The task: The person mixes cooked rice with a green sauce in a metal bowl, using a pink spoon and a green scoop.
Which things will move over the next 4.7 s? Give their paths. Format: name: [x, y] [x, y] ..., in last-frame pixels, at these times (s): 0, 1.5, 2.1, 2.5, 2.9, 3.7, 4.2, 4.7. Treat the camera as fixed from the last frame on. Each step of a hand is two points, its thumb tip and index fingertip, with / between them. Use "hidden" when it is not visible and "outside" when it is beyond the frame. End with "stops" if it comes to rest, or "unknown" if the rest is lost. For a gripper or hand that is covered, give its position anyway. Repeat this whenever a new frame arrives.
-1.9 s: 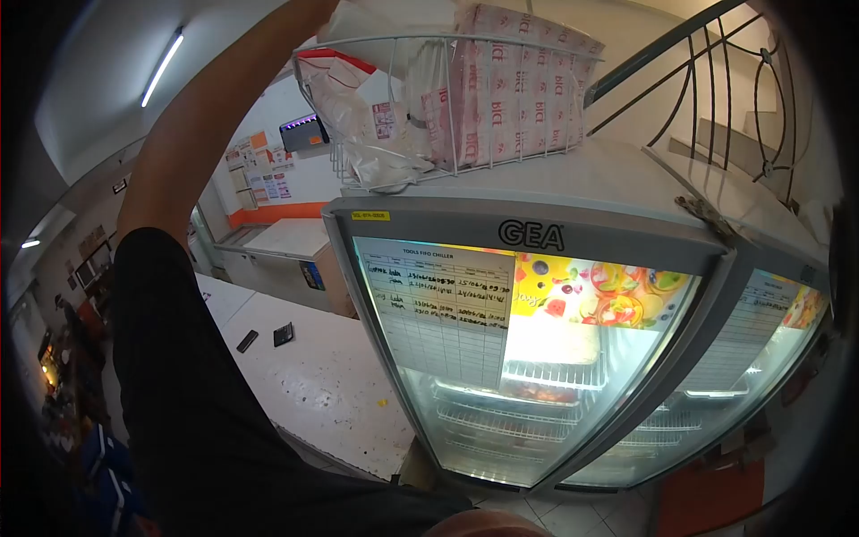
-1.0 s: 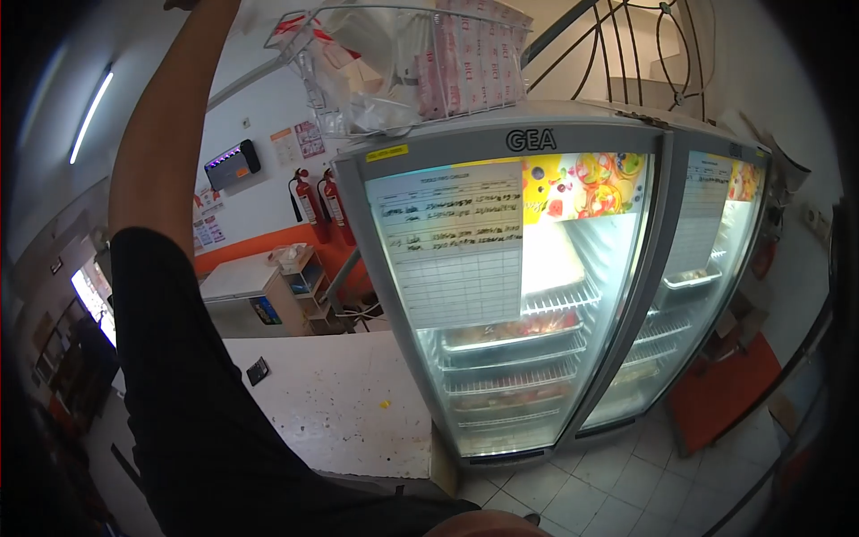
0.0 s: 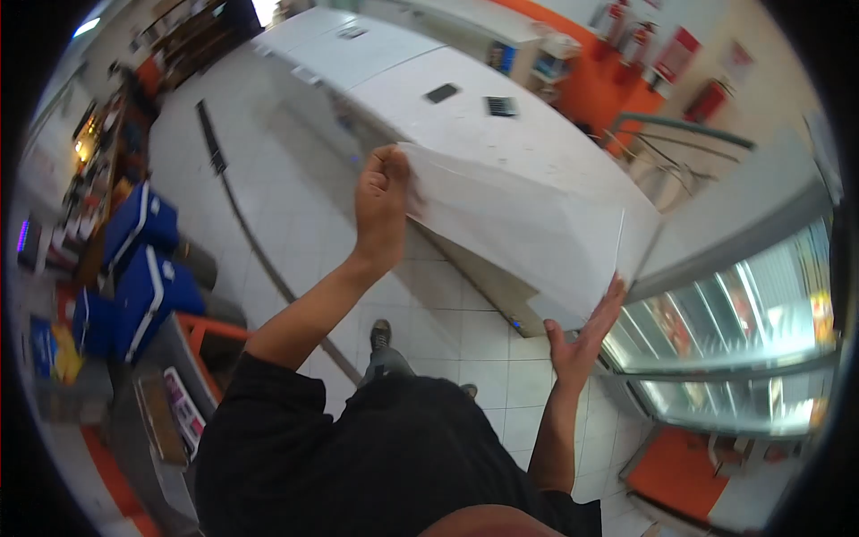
flat clear plastic sheet: [517, 235] [184, 140] [167, 114] [146, 128] [140, 133] [128, 145] [117, 143] [115, 146]
spare whitish plastic sheet: [517, 235] [176, 125] [164, 108] [148, 112] [146, 117] [183, 104] [133, 104] [157, 97]
left hand: [394, 156]/[411, 155] [162, 142]/[163, 146] [150, 115]/[150, 116] [136, 125]/[137, 128] [123, 135]/[125, 138] [119, 140]/[120, 143] [114, 137]/[115, 137] [108, 142]/[108, 145]
right hand: [552, 310]/[606, 282] [188, 104]/[191, 105] [187, 82]/[188, 85] [154, 99]/[155, 101] [149, 104]/[150, 106] [179, 109]/[181, 110] [131, 110]/[130, 111] [156, 99]/[158, 99]

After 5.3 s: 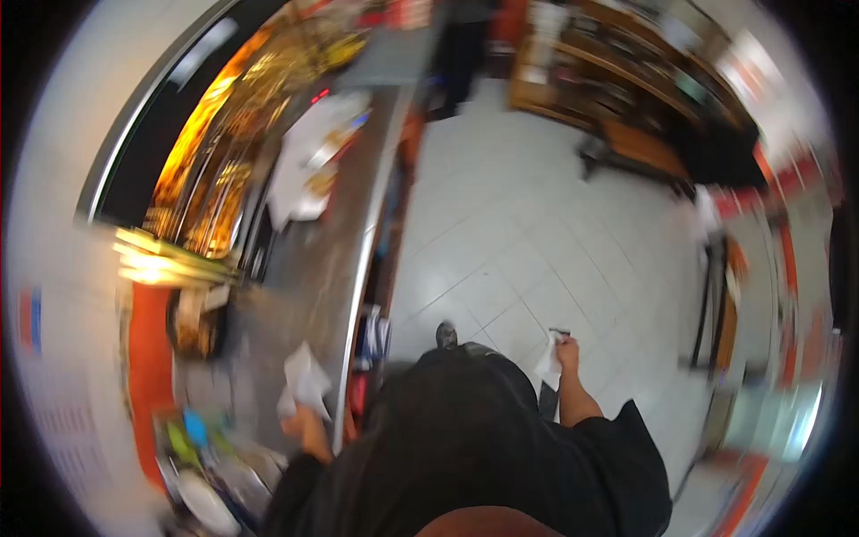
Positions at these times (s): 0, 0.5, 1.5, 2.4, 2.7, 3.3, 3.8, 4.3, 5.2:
flat clear plastic sheet: [305, 381] [322, 391] [309, 326] [297, 315] stops
spare whitish plastic sheet: [550, 360] [517, 248] [484, 315] [328, 295] [340, 306] [332, 319] [329, 418] [269, 533] [249, 522]
left hand: [295, 401]/[290, 410] [316, 394]/[300, 377] [321, 313]/[293, 286] [300, 307]/[290, 297] [315, 320]/[311, 295] [324, 349]/[328, 333] [309, 437]/[317, 429] outside outside/[313, 533]
right hand: [558, 339]/[560, 337] [503, 262]/[503, 262] [496, 312]/[496, 309] [340, 280]/[325, 280] [331, 292]/[310, 300] [315, 336]/[307, 329] [324, 441]/[289, 432] [327, 440]/[314, 424] [297, 456]/[285, 449]

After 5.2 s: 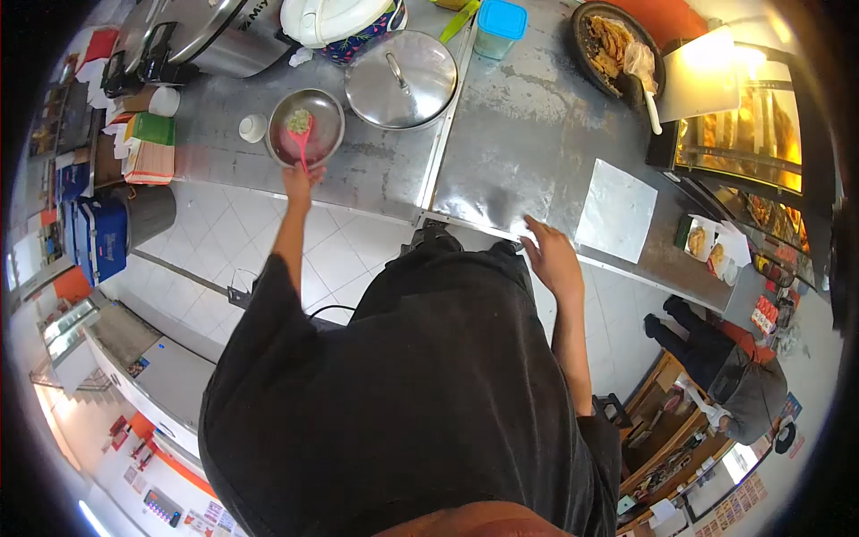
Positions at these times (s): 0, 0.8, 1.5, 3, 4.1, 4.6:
flat clear plastic sheet: [616, 211] [616, 211] [616, 211] [512, 177] [186, 137] [186, 108]
metal bowl: [306, 129] [581, 211] [539, 226] [295, 161] [297, 149] [297, 149]
pink spoon: [301, 137] [601, 208] [653, 220] [307, 160] [310, 154] [310, 154]
lump of green paste: [299, 121] [606, 194] [632, 222] [517, 185] hidden hidden
left hand: [298, 158]/[303, 158] [539, 221]/[540, 214] [501, 254]/[493, 242] [285, 192]/[284, 183] [202, 140]/[225, 135] [193, 137]/[208, 134]
right hand: [524, 240]/[529, 217] [594, 236]/[620, 214] [644, 243]/[651, 234] [503, 204]/[525, 200] [199, 171]/[186, 152] [290, 178]/[296, 162]

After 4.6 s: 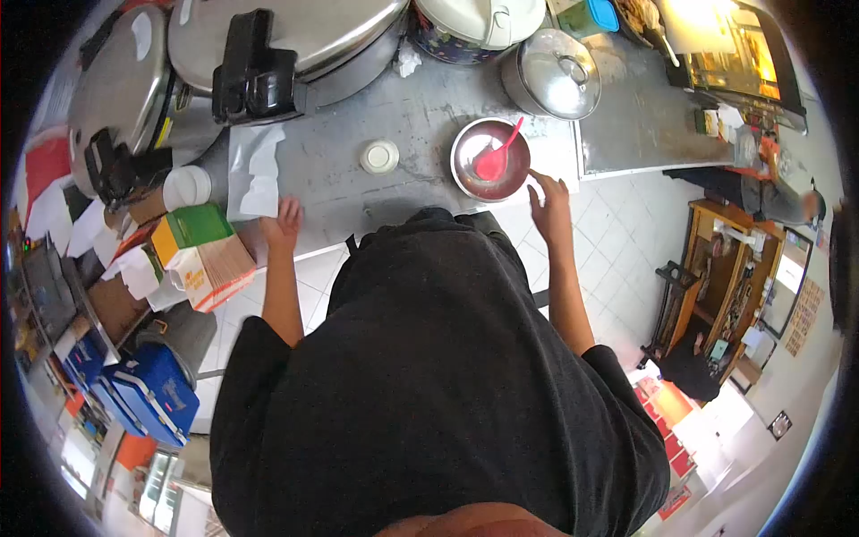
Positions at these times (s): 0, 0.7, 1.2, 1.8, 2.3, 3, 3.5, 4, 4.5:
flat clear plastic sheet: [255, 170] [276, 172] stops
metal bowl: [490, 158] [463, 132] stops
pink spoon: [495, 158] [468, 139] [470, 137] [475, 116] [473, 115] [496, 97] [512, 15] outside outside
white rice cooker lid: [481, 16] [481, 16] [481, 16] outside outside hidden hidden hidden outside
left hand: [265, 208]/[280, 196] [439, 166]/[431, 161] [446, 174]/[443, 176] [497, 20]/[474, 6] outside outside [434, 78]/[443, 77] [432, 34]/[449, 41] [441, 38]/[461, 44]
right hand: [530, 188]/[529, 171] [520, 142]/[519, 118] [489, 142]/[486, 136] [503, 126]/[490, 112] [500, 126]/[489, 110] [522, 108]/[520, 96] [543, 30]/[540, 16] outside outside

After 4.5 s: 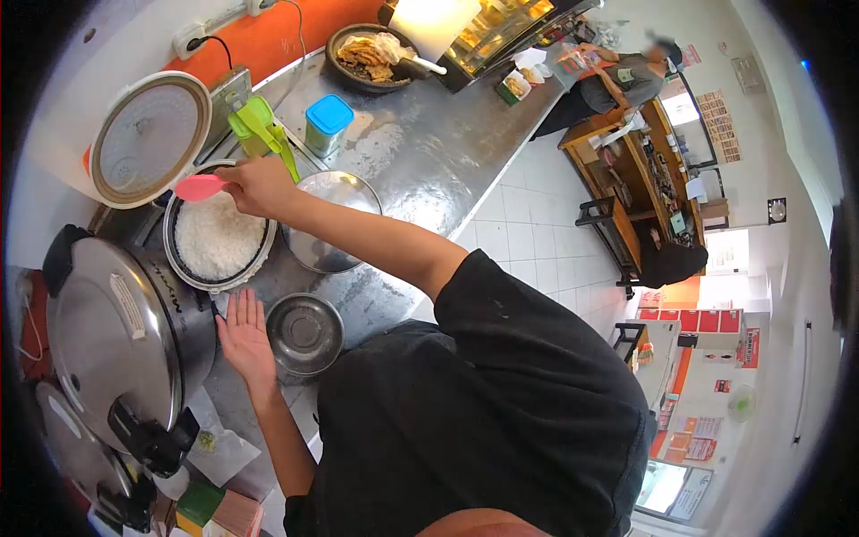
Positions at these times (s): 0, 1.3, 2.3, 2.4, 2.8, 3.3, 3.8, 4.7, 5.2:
pink spoon: [200, 187] [211, 188] [203, 203] [196, 211] [245, 295] [255, 267] [206, 224] [248, 227] [287, 306]
left hand: [214, 318]/[234, 294] [211, 322]/[228, 296] [224, 314]/[235, 289] [226, 317]/[237, 292] [254, 364]/[265, 347] [252, 380]/[264, 366] [207, 333]/[238, 288] [248, 419]/[272, 368] [240, 425]/[257, 377]
right hand: [228, 193]/[221, 181] [242, 192]/[241, 184] [226, 202]/[218, 188] [224, 214]/[214, 201] [272, 295]/[256, 283] [282, 271]/[272, 258] [231, 216]/[221, 210] [257, 237]/[252, 233] [313, 297]/[298, 290]

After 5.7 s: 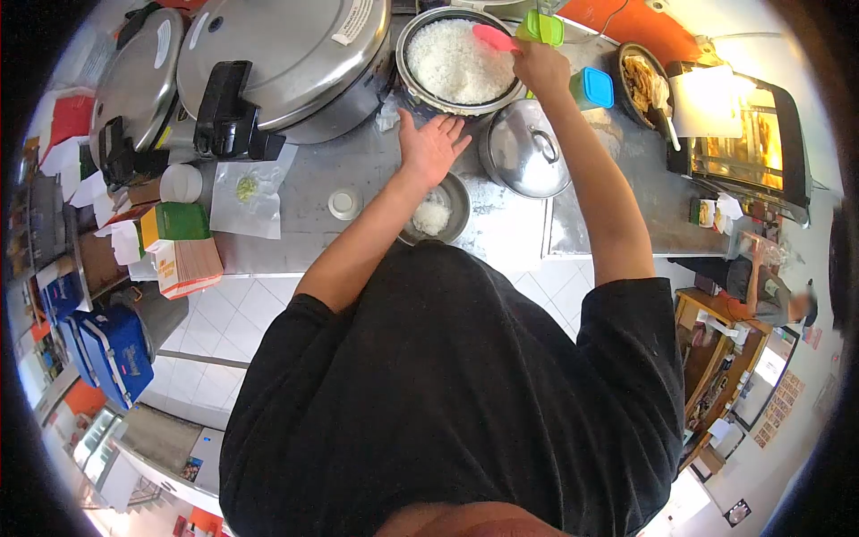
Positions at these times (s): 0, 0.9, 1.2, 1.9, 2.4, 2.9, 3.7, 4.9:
pink spoon: [495, 38] [482, 60] [467, 64] [511, 79] [449, 191] [427, 217] [438, 225] [437, 215]
left hand: [396, 108]/[448, 116] [343, 166]/[401, 158] [356, 186]/[413, 181] [379, 214]/[384, 213] [397, 230]/[384, 213] [397, 232]/[387, 208] [397, 240]/[392, 219] [415, 273]/[416, 266]
right hand: [517, 53]/[514, 43] [501, 72]/[503, 68] [481, 72]/[482, 70] [516, 80]/[514, 90] [470, 210]/[470, 203] [448, 235]/[448, 230] [450, 247]/[453, 245] [508, 283]/[516, 271]

